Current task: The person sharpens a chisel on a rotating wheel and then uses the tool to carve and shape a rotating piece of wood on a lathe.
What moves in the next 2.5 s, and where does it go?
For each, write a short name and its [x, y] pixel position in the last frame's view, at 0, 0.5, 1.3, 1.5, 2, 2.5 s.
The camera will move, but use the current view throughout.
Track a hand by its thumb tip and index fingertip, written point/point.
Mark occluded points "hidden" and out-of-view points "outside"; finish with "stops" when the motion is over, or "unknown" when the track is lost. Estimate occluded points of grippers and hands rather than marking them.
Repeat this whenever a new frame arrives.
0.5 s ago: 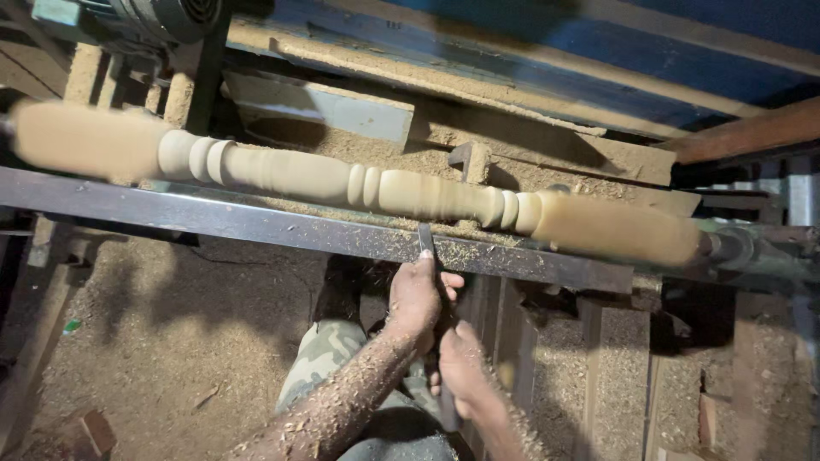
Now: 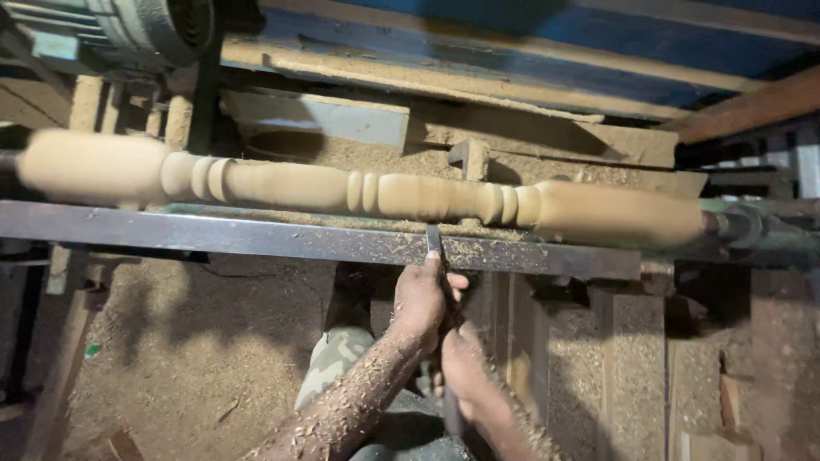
long metal turning chisel: [446, 327] [431, 328] [447, 329] [442, 325] [482, 321] [434, 330]
left hand: [431, 253]/[455, 281] [433, 254]/[445, 274] [449, 255]/[459, 271] stops
right hand: [446, 315]/[430, 335] [432, 327]/[422, 317] [453, 328]/[442, 322] [437, 332]/[424, 332] [486, 304]/[469, 319] [439, 325]/[425, 325]

